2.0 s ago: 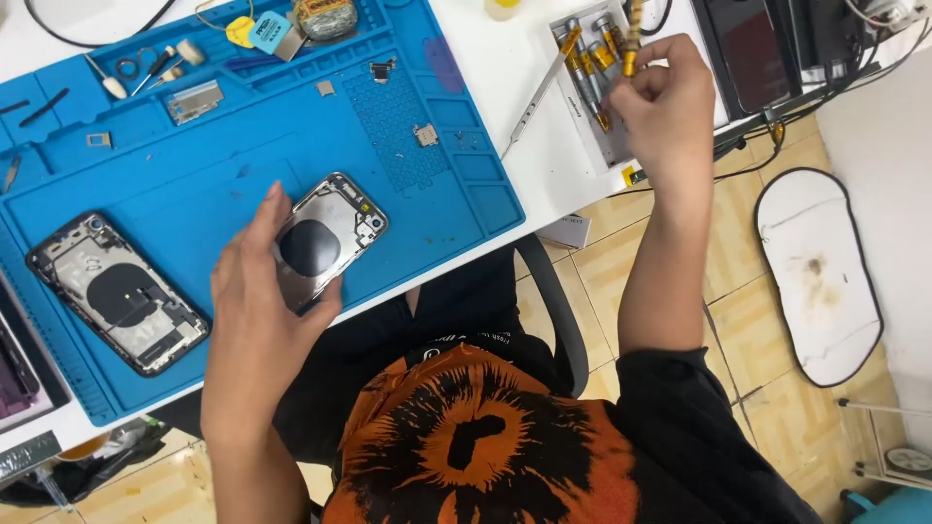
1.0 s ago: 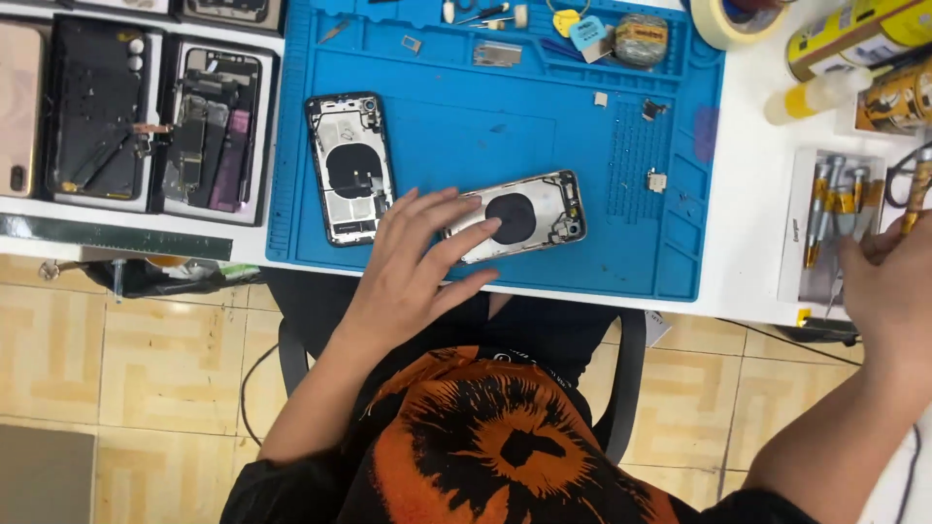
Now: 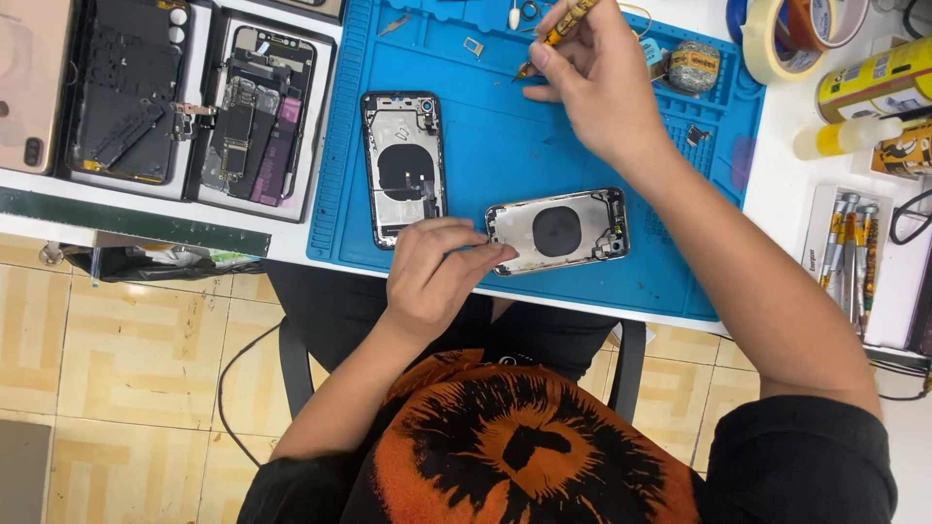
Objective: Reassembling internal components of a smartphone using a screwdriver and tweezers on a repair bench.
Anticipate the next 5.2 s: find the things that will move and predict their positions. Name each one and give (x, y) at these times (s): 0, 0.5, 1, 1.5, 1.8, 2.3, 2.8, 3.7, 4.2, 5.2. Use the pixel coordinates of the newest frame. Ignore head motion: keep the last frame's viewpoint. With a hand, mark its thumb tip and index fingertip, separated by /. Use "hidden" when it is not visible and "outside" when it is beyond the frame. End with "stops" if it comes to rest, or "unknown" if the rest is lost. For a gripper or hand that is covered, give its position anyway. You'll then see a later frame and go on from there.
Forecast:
yellow patterned screwdriver: (568, 20) (621, 29) (645, 217) (682, 230) (704, 269) (712, 284) (718, 292) (718, 274) (774, 288) (764, 281)
left hand: (514, 249)/(498, 243) (498, 248)/(481, 238) (570, 274)/(552, 245) (588, 281)/(585, 265) (598, 307)/(587, 291) (598, 316)/(588, 298) (601, 314)/(590, 299) (615, 305)/(599, 273) (536, 87)/(528, 78) (657, 189)/(661, 169)
right hand: (535, 49)/(539, 30) (573, 61)/(589, 28) (631, 233)/(721, 164) (653, 249)/(761, 187) (662, 282)/(808, 239) (657, 287)/(827, 263) (656, 291)/(831, 279) (685, 283)/(817, 249) (744, 273)/(857, 295) (724, 270)/(844, 286)

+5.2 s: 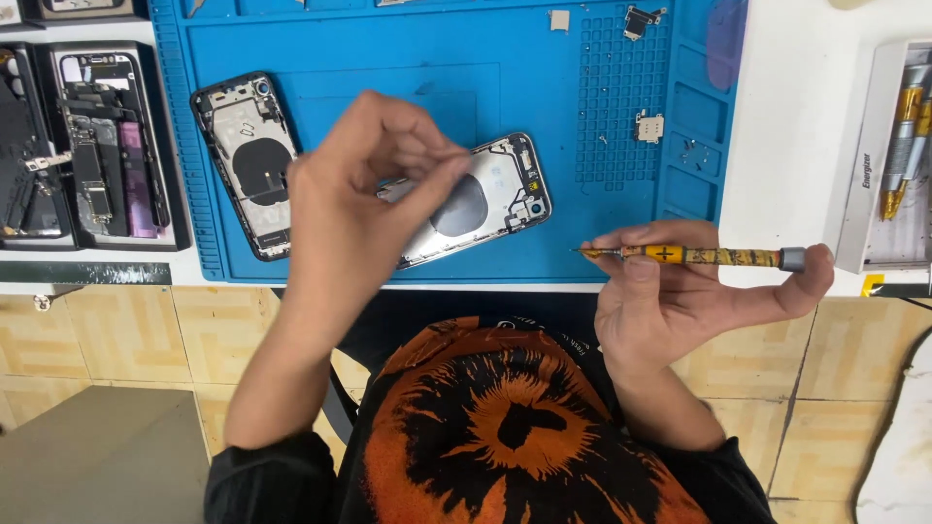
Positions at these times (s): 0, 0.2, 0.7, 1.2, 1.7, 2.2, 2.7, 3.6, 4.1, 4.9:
silver phone back housing: (466, 204) (466, 204) (466, 204) (466, 204) (466, 204) (466, 204) (466, 204) (466, 204) (461, 199) (453, 189)
yellow patterned screwdriver: (689, 255) (692, 250) (680, 264) (681, 268) (681, 250) (684, 252) (675, 253) (676, 246) (547, 115) (466, 104)
left hand: (467, 163)/(443, 141) (492, 213)/(493, 181) (493, 262)/(500, 243) (505, 280)/(491, 254) (507, 300)/(486, 275) (502, 147)/(510, 134) (521, 137)/(529, 128) (518, 140)/(533, 119) (461, 147)/(460, 103) (401, 134)/(410, 131)
right hand: (642, 240)/(805, 258) (645, 240)/(807, 249) (625, 259)/(817, 269) (623, 263)/(815, 281) (626, 231)/(807, 265) (628, 232)/(802, 266) (619, 244)/(793, 269) (621, 238)/(791, 263) (534, 123)/(553, 82) (478, 104)/(441, 80)

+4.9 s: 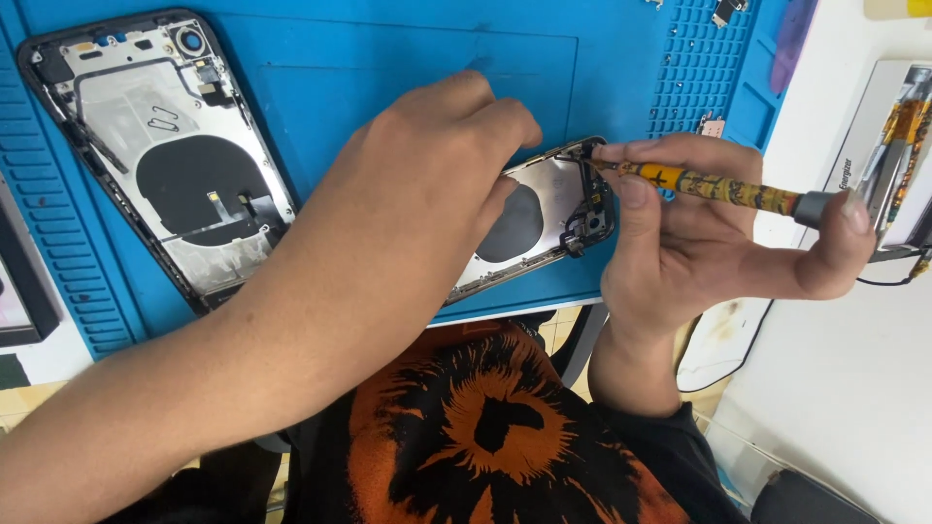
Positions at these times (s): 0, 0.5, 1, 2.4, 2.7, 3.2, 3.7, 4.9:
silver phone back housing: (517, 223) (513, 228) (514, 228) (543, 246) (555, 245) (543, 231) stops
yellow patterned screwdriver: (709, 186) (740, 177) (721, 192) (921, 266) outside outside (860, 391) (850, 437)
left hand: (513, 182)/(526, 177) (522, 206)/(542, 131) (527, 204)/(548, 143) (641, 179)/(649, 175) (653, 171)/(663, 177) (705, 232)/(731, 188) (674, 316)/(671, 268) (683, 339)/(676, 292)
right hand: (636, 146)/(824, 211) (664, 147)/(893, 188) (643, 163)/(829, 216) (806, 215)/outside (823, 213)/outside (813, 203)/outside (767, 347)/(913, 405) (896, 493)/(822, 380)

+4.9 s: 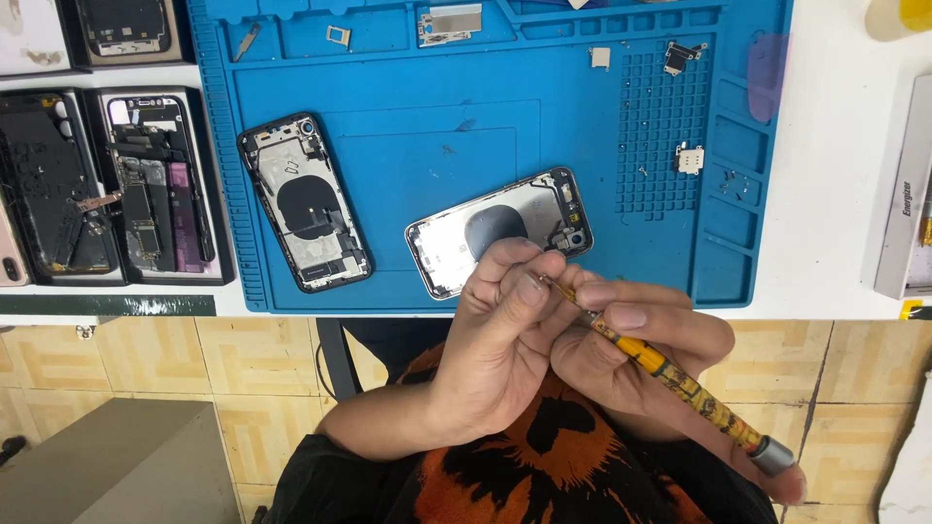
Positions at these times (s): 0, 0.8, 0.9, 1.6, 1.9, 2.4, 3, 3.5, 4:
yellow patterned screwdriver: (670, 376) (679, 383) (681, 384) (679, 382) (678, 379) (682, 372) (670, 355) (661, 344) (513, 92)
left hand: (534, 284)/(536, 252) (539, 289)/(540, 258) (541, 287)/(542, 260) (540, 290)/(545, 258) (540, 292)/(545, 254) (543, 289)/(550, 257) (532, 278)/(540, 248) (525, 271)/(531, 244) (442, 334)/(432, 310)
right hand: (728, 442)/(634, 318) (732, 446)/(635, 323) (747, 468)/(638, 324) (749, 467)/(638, 326) (705, 442)/(661, 323) (644, 376)/(725, 345) (633, 338)/(643, 303) (617, 324)/(695, 338) (548, 146)/(546, 105)

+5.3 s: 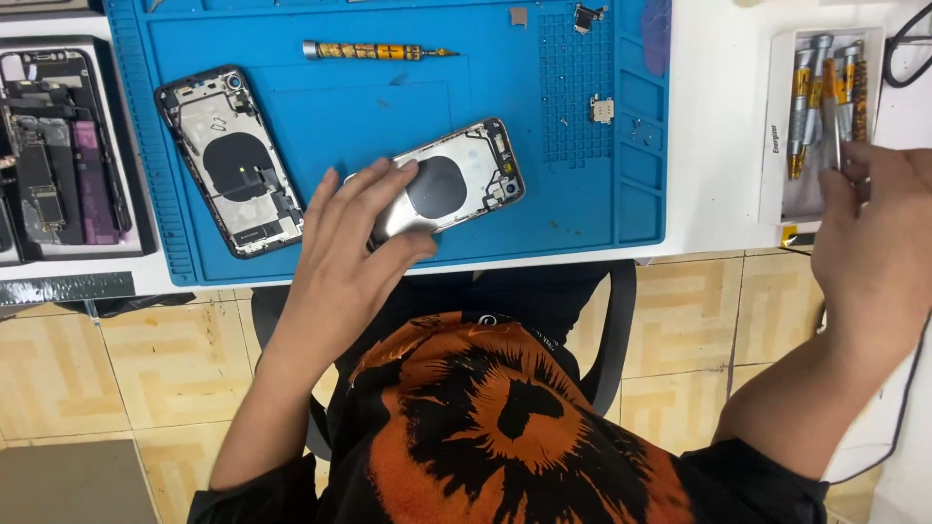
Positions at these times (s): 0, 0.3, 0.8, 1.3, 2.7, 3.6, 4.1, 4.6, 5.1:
silver phone back housing: (440, 186) (431, 183) (431, 183) (431, 183) (445, 170) (451, 165) (447, 169) (448, 162) (440, 168)
metal tweezers with orange taped end: (833, 124) (770, 217) (619, 229) (585, 239) (571, 159) (564, 124) (571, 120) (580, 122) (524, 161)
left hand: (427, 251)/(428, 244) (451, 252)/(446, 242) (445, 272)/(409, 240) (448, 280)/(412, 249) (455, 185)/(437, 132) (462, 89)/(456, 91) (469, 96)/(463, 91) (456, 112)/(449, 92) (452, 122)/(443, 100)
right hand: (838, 174)/(848, 149) (735, 196)/(744, 195) (544, 242)/(552, 227) (551, 250)/(526, 248) (505, 155)/(497, 135) (501, 128)/(493, 103) (502, 125)/(494, 99) (507, 125)/(505, 108) (484, 133)/(485, 118)

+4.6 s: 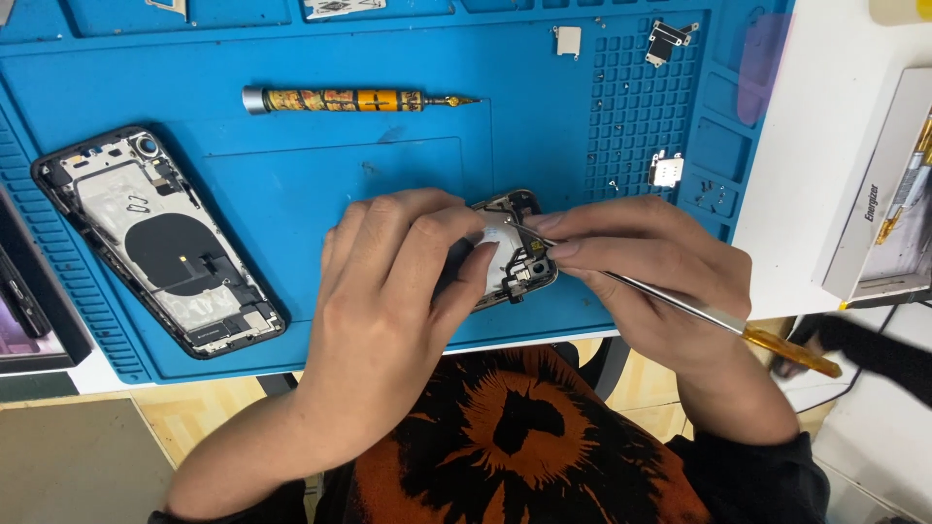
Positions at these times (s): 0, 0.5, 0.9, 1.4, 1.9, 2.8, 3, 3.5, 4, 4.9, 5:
silver phone back housing: (466, 262) (449, 260) (438, 258) (442, 293) (467, 310) (445, 277) (446, 275) stops
metal tweezers with orange taped end: (680, 301) (590, 343) (582, 335) (648, 307) (621, 330) (580, 304) stops
left hand: (488, 246)/(480, 224) (480, 244)/(469, 226) (464, 240)/(453, 223) (414, 242)/(416, 225) (441, 296)/(416, 270) (426, 265)/(419, 238) (432, 267)/(428, 239) (435, 265)/(432, 230) stops
right hand: (563, 267)/(563, 251) (528, 275)/(532, 259) (518, 268)/(524, 253) (541, 259)/(538, 247) (517, 294)/(494, 280) (491, 266)/(469, 255) (488, 266)/(466, 252) (484, 260)/(467, 250) (490, 253)/(473, 241) (483, 256)/(472, 248) (485, 258)/(471, 248)

